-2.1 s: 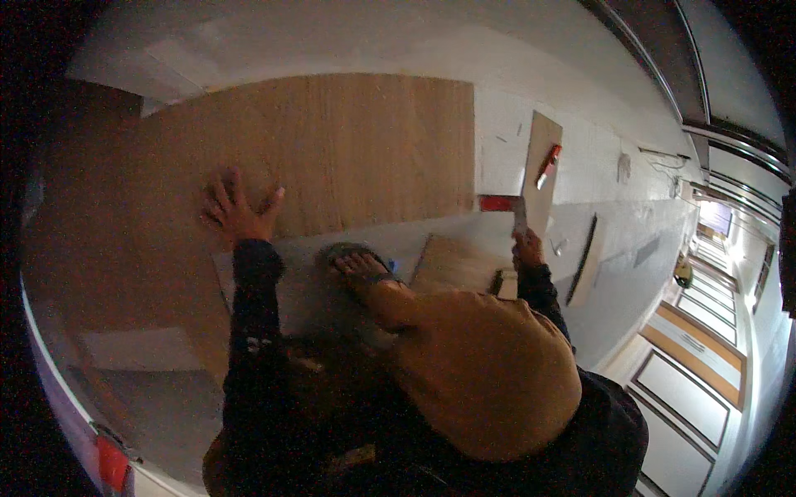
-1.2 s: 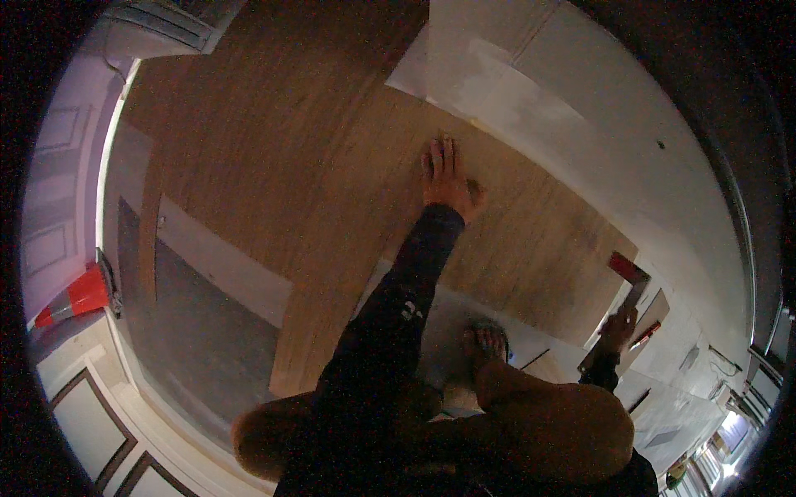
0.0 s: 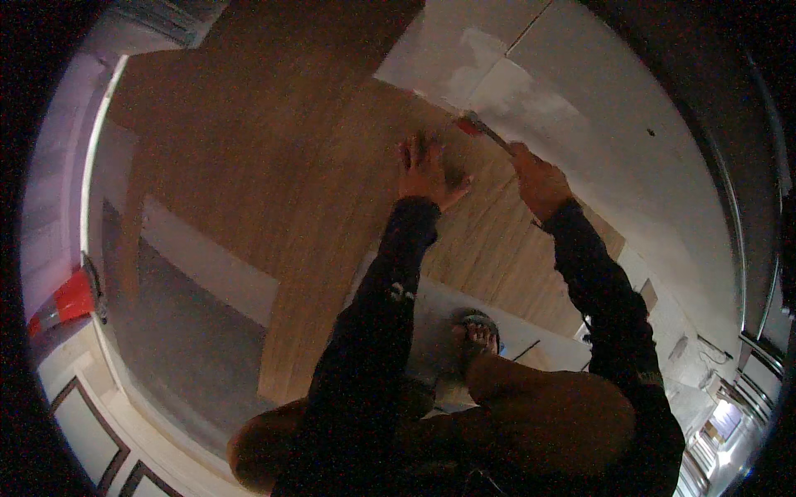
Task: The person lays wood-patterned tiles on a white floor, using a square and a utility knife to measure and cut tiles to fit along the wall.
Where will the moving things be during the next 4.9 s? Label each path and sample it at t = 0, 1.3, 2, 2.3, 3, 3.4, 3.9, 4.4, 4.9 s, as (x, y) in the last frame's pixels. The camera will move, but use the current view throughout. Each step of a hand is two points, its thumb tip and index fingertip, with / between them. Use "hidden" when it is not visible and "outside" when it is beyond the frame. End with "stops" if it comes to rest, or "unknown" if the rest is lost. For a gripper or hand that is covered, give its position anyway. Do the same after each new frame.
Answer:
metal try square with red handle: (483, 128) (533, 185) (603, 311) (627, 308) (629, 306) (616, 303) (619, 320) (613, 328) (598, 337)
left hand: (470, 180)/(439, 138) (450, 233)/(425, 195) (518, 293)/(521, 253) unknown
right hand: (513, 167)/(512, 155) (540, 230)/(547, 211) (591, 330)/(588, 331) (620, 326)/(609, 328) (620, 319)/(618, 322) (609, 319)/(603, 320) (611, 334)/(610, 334) (604, 345)/(605, 343) (580, 357)/(586, 355)

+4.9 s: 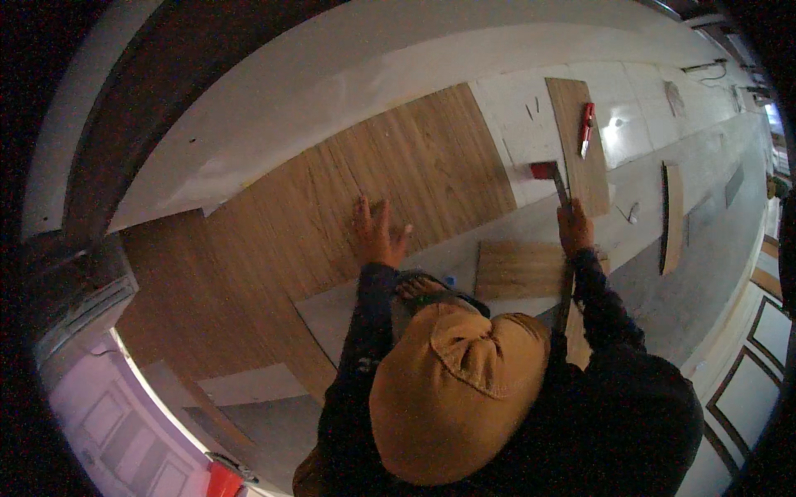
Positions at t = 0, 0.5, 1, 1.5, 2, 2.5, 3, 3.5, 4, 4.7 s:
metal try square with red handle: (556, 175) (514, 244) (521, 247) (515, 239) (548, 245) (701, 382) (659, 291) (655, 163) (640, 159) (638, 129)
left hand: (401, 229)/(377, 204) (187, 313)/(187, 296) (188, 316)/(189, 308) (306, 237)/(312, 229) (383, 223)/(392, 219) (447, 189)/(453, 176) (428, 171)/(440, 162) (470, 273)/(486, 266) (400, 190)/(389, 185) (635, 464)/(625, 471)
right hand: (556, 210)/(562, 202) (525, 270)/(536, 249) (532, 268)/(537, 249) (523, 258)/(533, 243) (559, 268)/(573, 265) (684, 408)/(697, 422) (671, 325)/(688, 332) (662, 177)/(675, 175) (662, 165)/(666, 151) (651, 133)/(644, 111)

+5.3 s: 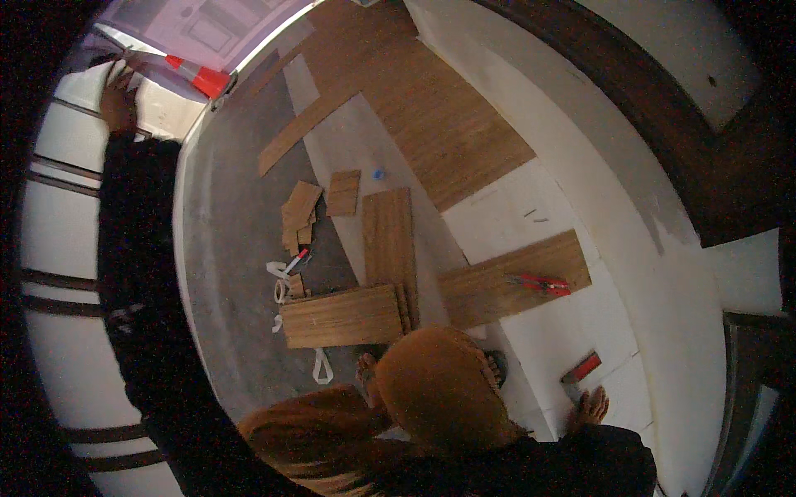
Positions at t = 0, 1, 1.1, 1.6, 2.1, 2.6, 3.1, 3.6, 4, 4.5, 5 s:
red utility knife: (541, 285) (541, 285) (541, 285) (541, 285) (541, 285) (542, 277) (542, 268) (583, 350) (551, 363) (549, 359) (515, 411)
wood-patterned tile plank: (514, 281) (514, 281) (514, 281) (514, 281) (514, 281) (514, 281) (514, 281) (514, 281) (517, 261) (461, 234) (326, 171)
left hand: (134, 82)/(139, 64) (421, 181)/(422, 176) (441, 174)/(440, 172) (436, 214)/(438, 208) (355, 213)/(363, 205) (370, 273)/(379, 262) (374, 305)/(383, 280) (440, 292)/(436, 265) (449, 271)/(442, 255) (395, 219)/(406, 215) (271, 204)/(270, 184)
right hand: (572, 408)/(584, 392) (568, 408)/(579, 402) (565, 411)/(576, 405) (549, 418)/(557, 410) (561, 194)/(555, 174) (539, 264)/(536, 245) (542, 282)/(544, 267) (573, 348)/(578, 352) (547, 366)/(552, 367) (549, 367)/(556, 364) (545, 366)/(551, 359)

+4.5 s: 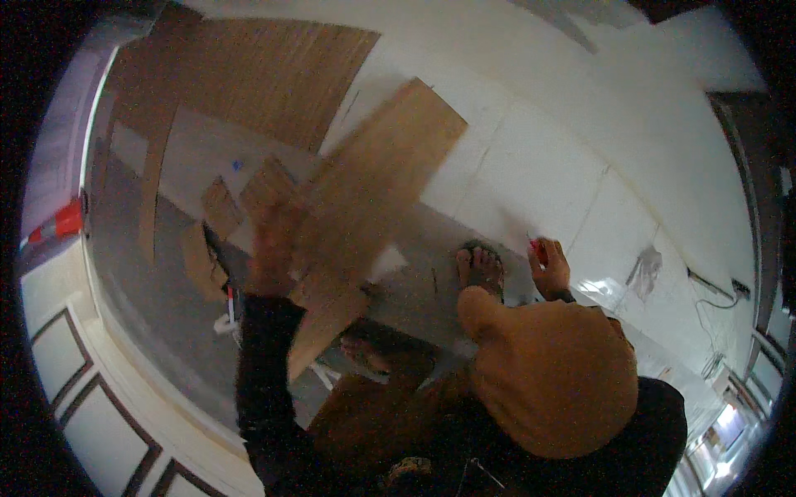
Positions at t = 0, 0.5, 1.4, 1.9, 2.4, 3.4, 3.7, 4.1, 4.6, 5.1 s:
red utility knife: (536, 248) (538, 332) stops
wood-patterned tile plank: (371, 184) (173, 253) (186, 288) (190, 299) (225, 308) (213, 318) (222, 313) (228, 321) (227, 341) (230, 357)
crumpled whitish rag: (644, 272) (644, 272) (644, 272) (621, 284) (395, 52) (380, 144) (386, 104) (356, 121) (546, 246) (435, 154)
left hand: (292, 215)/(299, 201) (167, 308)/(151, 288) (203, 284)/(186, 261) (177, 352)/(161, 340) (189, 366)/(180, 356) (179, 387)/(177, 387) (190, 388)/(180, 385) (188, 388)/(179, 387) (197, 415)/(188, 411) (188, 408)/(181, 407)
right hand: (535, 251)/(540, 244) (531, 253)/(532, 242) (432, 274)/(431, 240) (626, 278)/(637, 273) (402, 76)/(388, 61) (409, 165)/(384, 150) (396, 142)/(378, 128) (368, 155)/(350, 147) (559, 254)/(546, 246) (399, 173)/(416, 141)

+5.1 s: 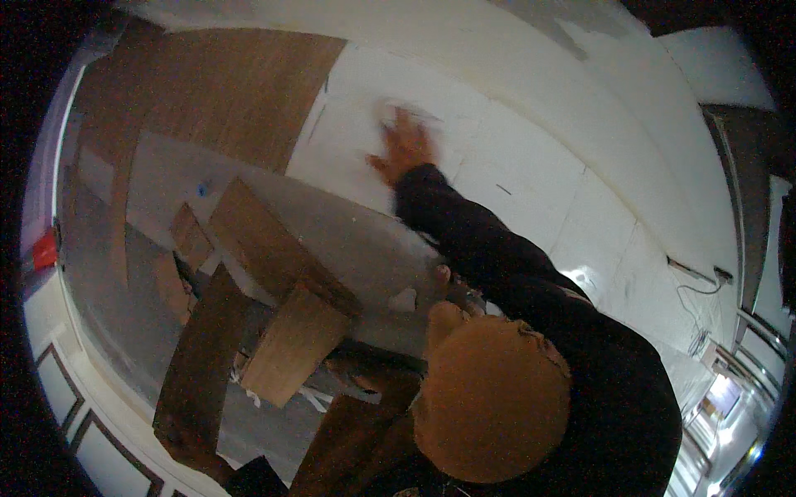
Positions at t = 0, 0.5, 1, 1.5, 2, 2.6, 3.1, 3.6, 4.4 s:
wood-patterned tile plank: (205, 360) (205, 363) (209, 354) (198, 355) (214, 347) (189, 345) (182, 267) (351, 190) (371, 177)
crumpled whitish rag: (405, 125) (499, 165) (373, 54) (588, 205) (428, 75) (589, 215) (623, 278) (652, 311) (652, 311)
left hand: (167, 420)/(162, 420) (171, 431)/(160, 421) (182, 426)/(171, 418) (165, 401)/(153, 401) (173, 380)/(158, 376) (159, 337)/(139, 331) (174, 320)/(150, 310) (317, 245)/(312, 241) (326, 233)/(326, 228)
right hand: (371, 155)/(387, 124) (496, 195)/(511, 169) (358, 105)/(360, 72) (585, 214)/(600, 201) (393, 105)/(397, 75) (574, 241)/(579, 225) (610, 309)/(612, 303) (550, 292)/(560, 281) (548, 290)/(556, 283)

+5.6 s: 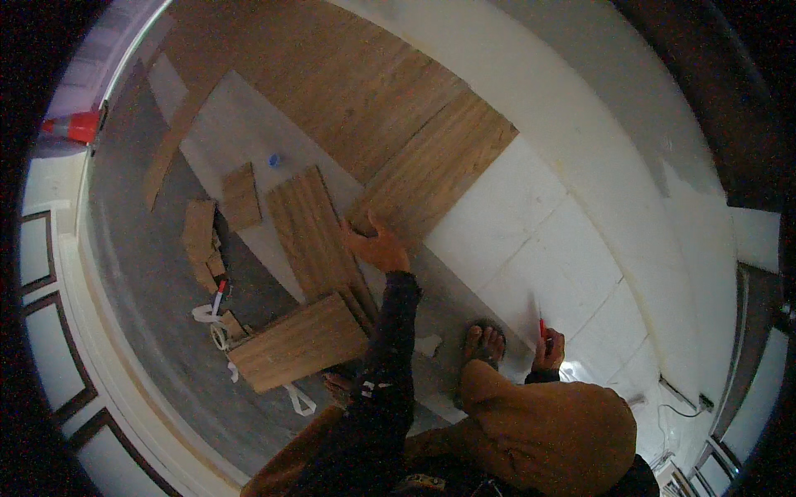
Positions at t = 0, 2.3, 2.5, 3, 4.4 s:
red utility knife: (542, 331) (512, 140) (520, 124) (512, 110) (538, 120)
wood-patterned tile plank: (435, 171) (452, 156) (463, 160) (461, 165) (465, 172)
left hand: (372, 213)/(344, 219) (442, 221)/(414, 178) (451, 232)/(429, 183) (440, 230)/(415, 178) (443, 236)/(418, 184)
right hand: (541, 338)/(545, 331) (521, 160)/(526, 134) (535, 161)/(545, 140) (530, 158)/(540, 137) (519, 168)/(532, 158)

